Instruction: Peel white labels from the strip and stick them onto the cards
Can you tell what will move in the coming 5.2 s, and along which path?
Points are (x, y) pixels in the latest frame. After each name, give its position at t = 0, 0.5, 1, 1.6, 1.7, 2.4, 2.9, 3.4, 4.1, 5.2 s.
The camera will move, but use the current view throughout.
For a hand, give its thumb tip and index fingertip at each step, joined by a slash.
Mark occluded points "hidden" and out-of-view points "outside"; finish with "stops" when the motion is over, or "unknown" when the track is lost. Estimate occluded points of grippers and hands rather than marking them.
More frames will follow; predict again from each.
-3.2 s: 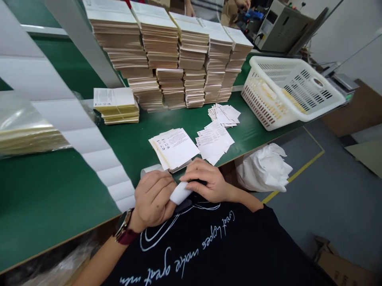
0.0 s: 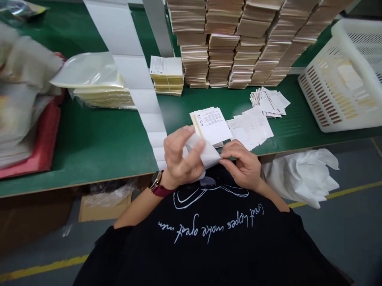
long white label strip: (206, 153) (218, 158) (210, 154) (210, 154) (210, 154) (208, 157) (211, 150) (215, 160) (212, 154) (214, 155)
white adhesive label: (213, 157) (247, 144) (216, 131) hidden hidden hidden hidden hidden hidden hidden
white adhesive label: hidden hidden hidden hidden hidden hidden (216, 153) (224, 159) (218, 130) hidden
printed white card: (214, 126) (214, 126) (214, 126) (214, 128) (214, 127) (250, 127) (251, 127) (251, 127) hidden hidden
left hand: (205, 158)/(207, 149) (204, 156)/(210, 152) (202, 157)/(208, 153) (200, 156)/(208, 153) (202, 158)/(208, 154) (202, 154)/(200, 156) (209, 164)/(212, 158) (210, 163)/(212, 160) (207, 159)/(210, 156) (208, 159)/(211, 157)
right hand: (222, 160)/(220, 159) (258, 135)/(253, 141) (222, 122)/(222, 126) (224, 121)/(227, 118) (217, 127)/(226, 126) (252, 137)/(264, 126) (224, 161)/(223, 159) (238, 160)/(236, 165) (225, 124)/(225, 118) (216, 128)/(227, 130)

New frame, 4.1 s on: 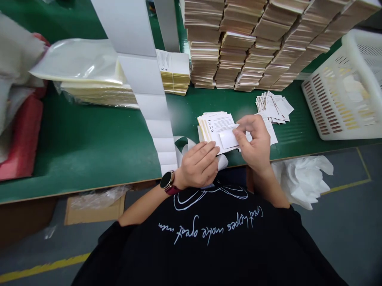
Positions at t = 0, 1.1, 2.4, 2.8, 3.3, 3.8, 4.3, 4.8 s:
long white label strip: (221, 162) (223, 163) (225, 163) (227, 171) (226, 171) (215, 164) (226, 165) (226, 162)
white adhesive label: hidden hidden hidden (232, 174) (231, 173) (255, 149) (234, 140) (232, 139)
printed white card: (223, 132) (226, 132) (264, 136) (264, 136) (264, 136) (264, 136) hidden hidden
left hand: (216, 167)/(219, 164) (217, 167)/(219, 164) (216, 168)/(216, 161) (221, 180)/(229, 177) (218, 173)/(221, 171) (205, 165)/(210, 164) (217, 166)/(223, 166) (217, 164)/(223, 164)
right hand: (237, 131)/(238, 125) (227, 135)/(237, 136) (239, 173)/(240, 171) (236, 180)/(239, 179) (238, 179)/(244, 181) (265, 146)/(269, 144) (239, 131)/(242, 126) (236, 131)/(238, 129)

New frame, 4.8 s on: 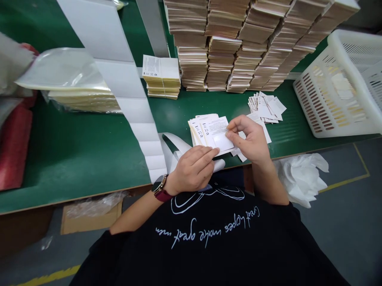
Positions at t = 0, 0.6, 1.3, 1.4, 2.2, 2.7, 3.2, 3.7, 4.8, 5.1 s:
long white label strip: (218, 165) (219, 164) (215, 169) (213, 172) (186, 162) (184, 163) (186, 164) (196, 168) (262, 146) (263, 149)
printed white card: (219, 134) (220, 134) (251, 131) (251, 131) hidden hidden hidden hidden hidden hidden
small pile of labelled cards: (261, 128) (261, 128) (261, 128) (261, 128) (243, 143) (287, 114) (268, 105) (266, 103) hidden hidden
stack of yellow-fronted cards: (267, 107) (267, 107) (267, 107) (267, 107) (267, 107) (267, 107) (267, 107) (275, 109) (273, 114) (279, 118)
left hand: (210, 167)/(215, 167) (211, 167)/(214, 167) (206, 174)/(211, 172) (206, 181)/(209, 177) (231, 173)/(232, 171) (229, 174)/(230, 174) (229, 170)/(230, 172) (248, 151)/(247, 153) (257, 129)/(257, 130) (260, 131)/(262, 134)
right hand: (227, 134)/(229, 131) (224, 130)/(231, 136) (247, 134)/(253, 127) (246, 136)/(263, 125) (238, 141)/(246, 136) (283, 118)/(292, 104) (276, 103)/(290, 99) (276, 98)/(282, 93) (261, 103)/(264, 102) (263, 113)/(266, 101)

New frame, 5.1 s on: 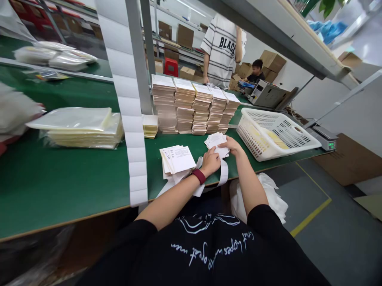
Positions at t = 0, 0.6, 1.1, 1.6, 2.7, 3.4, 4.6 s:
stack of yellow-fronted cards: (217, 145) (230, 153) (236, 154) (233, 153) (232, 153) (228, 155) (239, 133)
left hand: (218, 159)/(220, 161) (219, 158)/(221, 159) (222, 159)/(223, 160) (223, 160)/(224, 162) (224, 162)/(226, 165) (223, 166)/(225, 167) (221, 169)/(224, 173)
right hand: (217, 146)/(218, 139) (229, 161)/(227, 142) (237, 152)/(235, 143) (239, 147)/(235, 143) (237, 152)/(237, 144) (227, 162)/(232, 148) (240, 139)/(241, 131)

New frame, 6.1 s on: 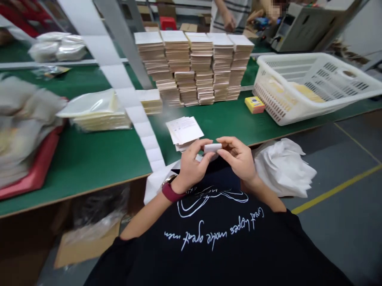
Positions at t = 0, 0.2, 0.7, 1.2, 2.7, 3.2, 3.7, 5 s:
long white label strip: (213, 148) (192, 155) (182, 157) (183, 149) (182, 151) (176, 141) (187, 151) (185, 148)
white adhesive label: hidden hidden (186, 154) (192, 134) hidden hidden hidden hidden
printed white card: (189, 130) (189, 130) (189, 130) (189, 130) (207, 125) (197, 123) (197, 123) hidden
printed white card: hidden hidden hidden hidden (183, 127) (183, 127) (183, 127) (200, 132)
left hand: (212, 152)/(211, 144) (192, 154)/(189, 160) (186, 159)/(174, 167) (176, 149)/(178, 150) (176, 149)/(179, 151) (172, 141)/(175, 140) (177, 150)/(181, 148) (178, 151)/(182, 149)
right hand: (217, 152)/(216, 142) (199, 158)/(197, 147) (195, 148)/(193, 148) (194, 129)/(196, 130) (210, 125)/(212, 127) (188, 148)/(180, 140) unknown

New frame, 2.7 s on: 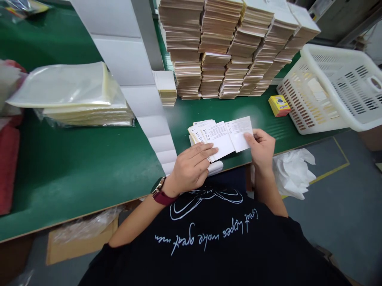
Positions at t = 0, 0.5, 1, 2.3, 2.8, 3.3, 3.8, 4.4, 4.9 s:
long white label strip: (215, 168) (218, 164) (224, 171) (218, 165) (223, 166) (227, 165) (220, 167) (218, 165) (215, 164)
printed white card: (218, 141) (218, 141) (218, 141) (228, 138) (239, 136) stops
printed white card: hidden hidden hidden hidden (220, 141) (220, 141) (220, 141) (233, 136) (238, 139)
left hand: (207, 165)/(211, 168) (213, 163)/(218, 163) (210, 168)/(216, 166) (210, 167)/(215, 166) (214, 164)/(210, 168) (213, 168)/(216, 166) (210, 168)/(215, 167) (209, 164)/(214, 163) (204, 158)/(209, 156)
right hand: (243, 133)/(242, 134) (230, 171)/(230, 167) unknown

